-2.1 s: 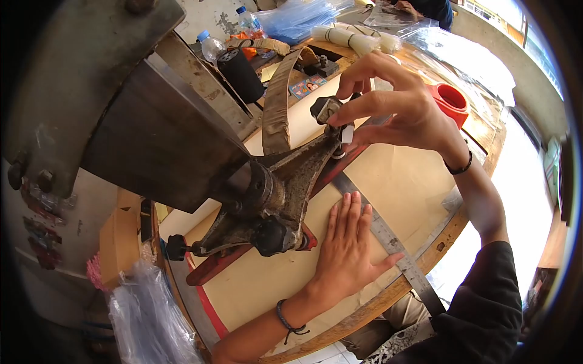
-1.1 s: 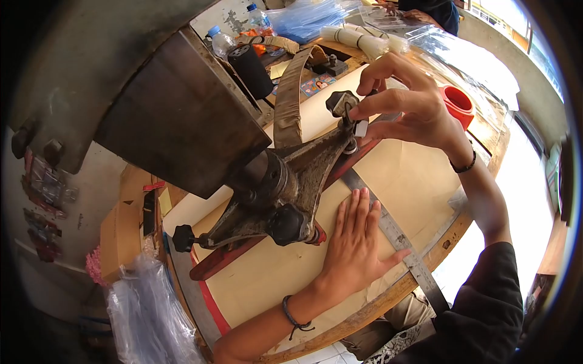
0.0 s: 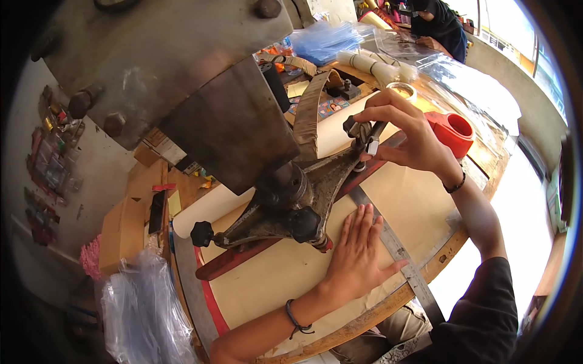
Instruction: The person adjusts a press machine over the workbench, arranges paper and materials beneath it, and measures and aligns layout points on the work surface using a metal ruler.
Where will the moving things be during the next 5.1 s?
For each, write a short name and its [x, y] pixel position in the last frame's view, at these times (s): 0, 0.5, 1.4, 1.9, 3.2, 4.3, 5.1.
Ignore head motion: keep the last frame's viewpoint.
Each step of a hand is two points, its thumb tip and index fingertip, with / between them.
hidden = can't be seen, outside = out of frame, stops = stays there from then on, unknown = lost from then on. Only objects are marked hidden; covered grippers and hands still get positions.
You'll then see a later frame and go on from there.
small metal tool with white tip: [373, 139] [374, 135] [389, 87] [384, 87] [389, 122] hidden hidden
right hand: [368, 151]/[355, 118] [369, 141]/[357, 112] [378, 101]/[381, 77] [377, 98]/[378, 81] [405, 126]/[384, 116] [378, 120]/[370, 111] [390, 121]/[387, 126]

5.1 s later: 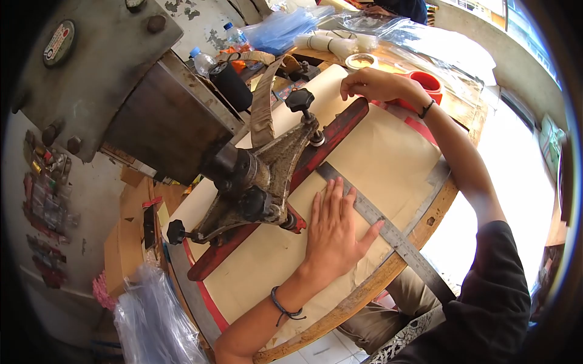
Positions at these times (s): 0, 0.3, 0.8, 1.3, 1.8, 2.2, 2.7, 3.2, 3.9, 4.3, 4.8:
small metal tool with white tip: hidden hidden hidden hidden hidden [344, 106] [339, 63] [331, 69] [331, 66] [338, 62] [191, 268]
right hand: [347, 91]/[346, 97] [342, 95]/[342, 96] [355, 98]/[338, 102] [379, 109]/[349, 110] [372, 112]/[355, 116] [367, 105]/[350, 105] [342, 61]/[337, 66] [329, 63]/[330, 74] [330, 70]/[325, 67] [333, 64]/[318, 51] [187, 278]/[180, 260]

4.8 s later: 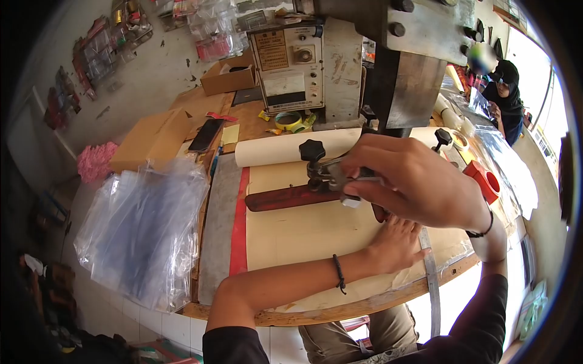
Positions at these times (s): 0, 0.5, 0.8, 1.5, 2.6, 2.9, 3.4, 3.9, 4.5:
small metal tool with white tip: [351, 187] [312, 168] [311, 162] stops
steel ruler: [431, 268] [430, 264] [430, 263] [430, 258] stops
right hand: [356, 191]/[351, 173] [316, 162]/[309, 143] [317, 151]/[307, 143] [459, 169]/[457, 173] [428, 210]/[431, 205] [424, 208]/[426, 199] [425, 207]/[423, 197] [446, 187]/[442, 181] [485, 174]/[485, 167]

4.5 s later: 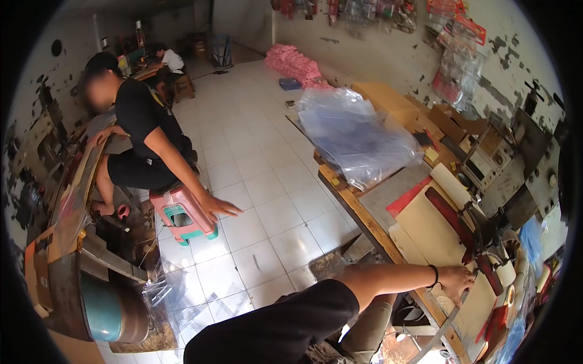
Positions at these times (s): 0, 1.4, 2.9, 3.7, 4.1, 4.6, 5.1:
red tape dispenser: [495, 324] [194, 203] hidden hidden hidden hidden hidden
steel ruler: [451, 317] [446, 325] [457, 311] [462, 305] stops
left hand: [455, 309]/[466, 289] [461, 298]/[469, 276] [457, 306]/[472, 290] stops
right hand: [504, 321]/[507, 320] [206, 227]/[212, 207] [502, 283]/[506, 276] [479, 288]/[482, 284] stops

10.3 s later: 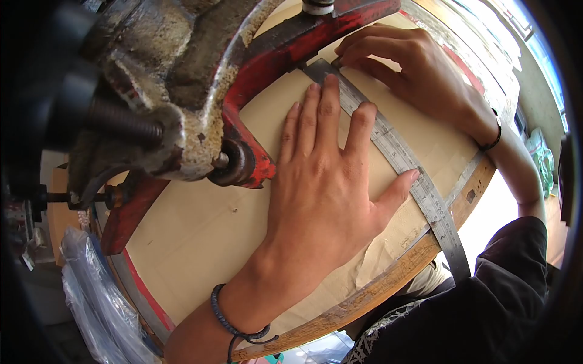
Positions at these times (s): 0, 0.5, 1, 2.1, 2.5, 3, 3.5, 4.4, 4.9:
steel ruler: [406, 163] [407, 165] [408, 165] [415, 175] [415, 173] [415, 178] [417, 182] [412, 178] [413, 177]
right hand: [362, 65]/[352, 58] [361, 65]/[350, 56] [361, 70]/[350, 59] [379, 57]/[355, 47] [383, 67]/[352, 64] [377, 58]/[353, 59] [384, 43]/[374, 47] [379, 52]/[364, 56] [380, 55]/[363, 56]

